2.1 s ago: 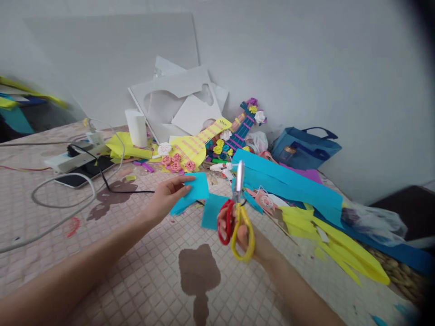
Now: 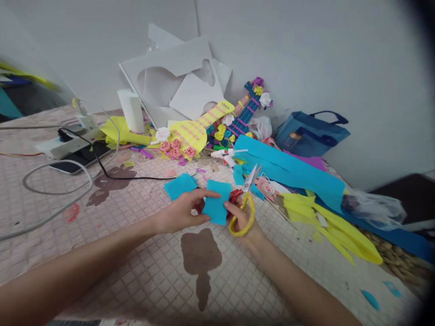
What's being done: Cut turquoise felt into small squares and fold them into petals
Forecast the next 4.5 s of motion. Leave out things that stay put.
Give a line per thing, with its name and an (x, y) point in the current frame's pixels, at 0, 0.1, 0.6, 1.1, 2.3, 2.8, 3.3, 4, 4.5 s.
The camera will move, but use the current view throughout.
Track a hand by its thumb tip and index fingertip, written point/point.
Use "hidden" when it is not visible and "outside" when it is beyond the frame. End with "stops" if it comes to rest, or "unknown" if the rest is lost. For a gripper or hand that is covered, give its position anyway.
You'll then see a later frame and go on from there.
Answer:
scissors with red and yellow handles: (244, 198) (244, 198) (246, 197) (244, 198) (242, 198) (241, 198) (244, 197) (238, 201) (234, 201)
small turquoise felt square: (217, 202) (216, 202) (218, 202) (209, 209) (215, 204) (211, 209) (210, 212) (209, 202) (209, 195)
left hand: (211, 218)/(220, 197) (210, 219)/(220, 197) (201, 213)/(221, 195) (210, 205)/(210, 205) (209, 200)/(208, 181) (210, 214)/(216, 203) (211, 216)/(219, 207) (210, 207)/(216, 196) (209, 203)/(214, 188)
right hand: (224, 202)/(228, 197) (224, 201)/(230, 198) (225, 202)/(228, 198) (230, 194)/(226, 202) (223, 204)/(230, 202) (220, 206)/(225, 203) (226, 200)/(229, 197) (217, 209)/(222, 204) (215, 212)/(219, 206)

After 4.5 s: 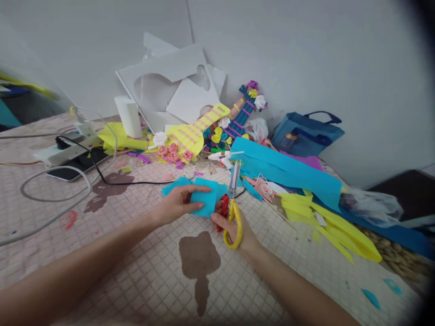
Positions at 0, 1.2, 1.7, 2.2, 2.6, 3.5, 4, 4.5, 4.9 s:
scissors with red and yellow handles: (231, 204) (212, 225) (213, 224) (214, 221) stops
small turquoise felt square: (203, 198) (188, 171) (191, 174) (193, 175) (193, 174) (192, 174) (194, 177) stops
left hand: (206, 206)/(211, 191) (187, 175)/(190, 163) (191, 180)/(194, 166) (192, 183)/(196, 167) (192, 182)/(196, 166) (193, 184)/(197, 167) (195, 187)/(200, 170) (195, 187)/(200, 174) (194, 186)/(199, 174)
right hand: (213, 215)/(216, 209) (226, 213)/(195, 248) (227, 211)/(194, 244) (227, 213)/(203, 242) (227, 215)/(206, 242) (229, 213)/(203, 242) (229, 213)/(202, 243) (228, 212)/(205, 239) (228, 212)/(208, 240)

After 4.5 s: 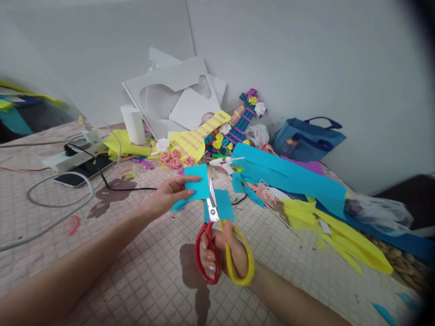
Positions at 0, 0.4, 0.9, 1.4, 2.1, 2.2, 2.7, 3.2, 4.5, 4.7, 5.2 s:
scissors with red and yellow handles: (216, 225) (217, 225) (217, 224) (218, 222) (219, 221) (219, 221) (221, 221) (222, 220) (224, 218) (225, 217) (227, 215)
small turquoise felt square: (196, 182) (197, 182) (197, 183) (199, 185) (199, 186) (200, 187) (202, 190) (203, 190) (206, 195) stops
left hand: (196, 193)/(201, 180) (195, 192)/(200, 179) (196, 194)/(200, 180) (197, 196)/(203, 184) (197, 197)/(202, 185) (198, 198)/(203, 186) (200, 200)/(205, 188) (199, 200)/(205, 189) stops
right hand: (229, 218)/(207, 246) (229, 218)/(209, 247) (230, 218)/(205, 245) (230, 215)/(208, 244) (230, 215)/(207, 242) (231, 215)/(207, 243) (230, 215)/(209, 240) (232, 214)/(209, 240) (232, 212)/(213, 236) (231, 212)/(214, 235) (234, 210)/(217, 233)

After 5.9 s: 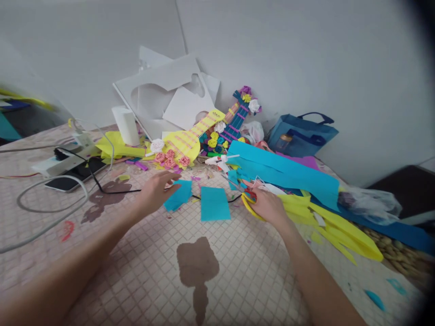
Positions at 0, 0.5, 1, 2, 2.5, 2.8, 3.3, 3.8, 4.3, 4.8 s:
turquoise felt rectangle: (215, 204) (215, 204) (212, 205) (199, 208) (209, 200) (211, 203) (209, 205) (208, 205) (207, 200) (207, 196)
left hand: (180, 185)/(181, 179) (197, 213)/(206, 207) (193, 209)/(204, 202) (202, 213)/(204, 204) (197, 209)/(201, 205) unknown
right hand: (242, 199)/(251, 195) (249, 203)/(254, 196) (230, 207)/(220, 205) (221, 204)/(212, 208) (219, 209)/(220, 214) (224, 202)/(218, 205) (217, 209)/(218, 211) (224, 205)/(220, 204) (220, 210)/(226, 200) (216, 208)/(220, 213)

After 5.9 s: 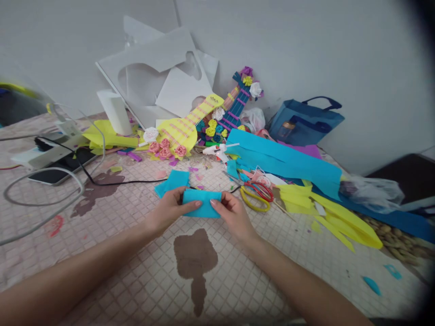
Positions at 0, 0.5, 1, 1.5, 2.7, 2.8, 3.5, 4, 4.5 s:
left hand: (203, 203)/(197, 200) (201, 198)/(191, 204) (200, 198)/(190, 203) (198, 196)/(188, 203) stops
right hand: (212, 201)/(218, 209) (214, 199)/(222, 208) (212, 200)/(220, 207) (215, 197)/(223, 206) (218, 196)/(225, 204) (218, 195)/(225, 204) (219, 194)/(225, 203) (221, 192)/(228, 204) (222, 191)/(226, 202)

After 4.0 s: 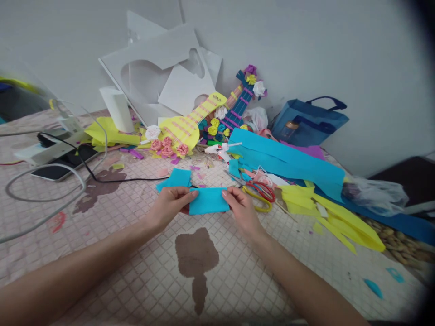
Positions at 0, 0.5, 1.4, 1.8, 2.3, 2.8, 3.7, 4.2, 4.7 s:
turquoise felt rectangle: (209, 200) (209, 200) (205, 219) (203, 225) (202, 229) (204, 220) (209, 212) stops
left hand: (201, 193)/(189, 203) (201, 193)/(190, 204) (205, 210)/(205, 209) (201, 196)/(205, 195) (204, 220)/(207, 220) (204, 202)/(211, 195) (203, 209)/(206, 198) (204, 206)/(207, 198) (202, 211)/(203, 198)
right hand: (224, 191)/(230, 203) (224, 191)/(228, 201) (214, 204)/(222, 213) (212, 207)/(221, 215) (211, 207)/(219, 216) (213, 204)/(218, 210) (219, 198)/(223, 204) stops

